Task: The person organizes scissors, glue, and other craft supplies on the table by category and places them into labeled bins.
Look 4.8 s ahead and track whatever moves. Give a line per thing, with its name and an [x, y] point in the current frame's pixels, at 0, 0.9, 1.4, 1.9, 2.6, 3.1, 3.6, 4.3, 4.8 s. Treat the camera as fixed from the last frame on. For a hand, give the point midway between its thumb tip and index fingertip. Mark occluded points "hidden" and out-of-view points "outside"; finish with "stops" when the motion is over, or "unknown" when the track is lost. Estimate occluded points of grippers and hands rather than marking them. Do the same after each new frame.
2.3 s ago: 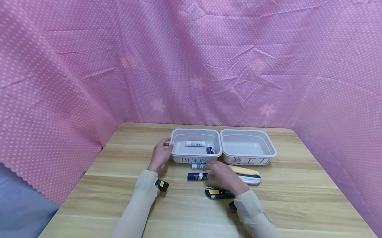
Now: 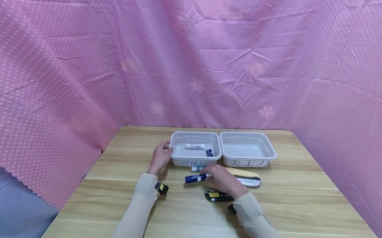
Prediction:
dark blue glue stick: [197, 178] [196, 172] [195, 164] [196, 154] [200, 149] [201, 149] [201, 150] stops
right hand: [200, 177] [199, 172] [197, 164] [199, 155] [202, 150] stops

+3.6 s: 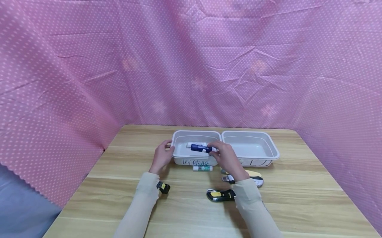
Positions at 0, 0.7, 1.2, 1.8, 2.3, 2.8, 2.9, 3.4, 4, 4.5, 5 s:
right hand: [206, 150] [205, 151] [205, 151] [205, 152] [205, 152] [206, 152] [206, 152] [206, 153] [203, 155] [199, 162] [198, 171]

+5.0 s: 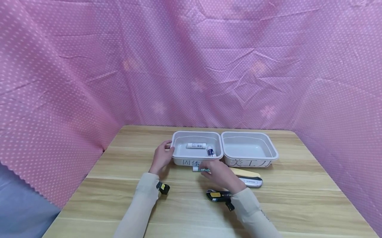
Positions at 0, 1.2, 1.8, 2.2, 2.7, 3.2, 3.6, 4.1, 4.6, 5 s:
green and white glue stick: [202, 169] [203, 170] [203, 179] [203, 179] [202, 178] [202, 175] [201, 172] [201, 163] [203, 153] [203, 148]
right hand: [197, 171] [200, 174] [202, 177] [202, 180] [202, 179] [202, 176] [200, 173] [199, 165] [202, 155] [203, 150]

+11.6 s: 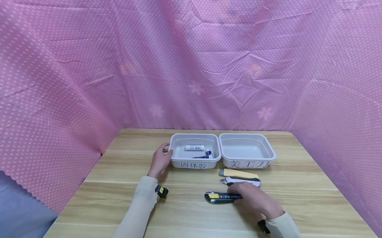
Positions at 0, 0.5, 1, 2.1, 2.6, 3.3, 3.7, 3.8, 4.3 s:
black and yellow utility knife: [224, 197] [226, 190] [231, 180] [238, 155] [240, 151] stops
right hand: [229, 197] [229, 191] [234, 181] [241, 156] [243, 152] stops

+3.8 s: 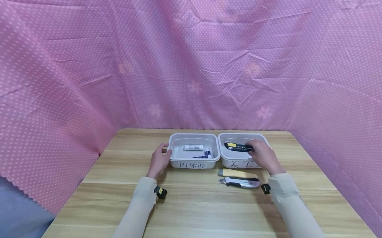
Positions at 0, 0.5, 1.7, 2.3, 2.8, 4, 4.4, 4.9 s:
black and yellow utility knife: [241, 147] [240, 149] [240, 157] stops
right hand: [245, 148] [244, 150] [246, 149] [244, 150] [243, 156] [243, 179] [243, 182] [242, 184]

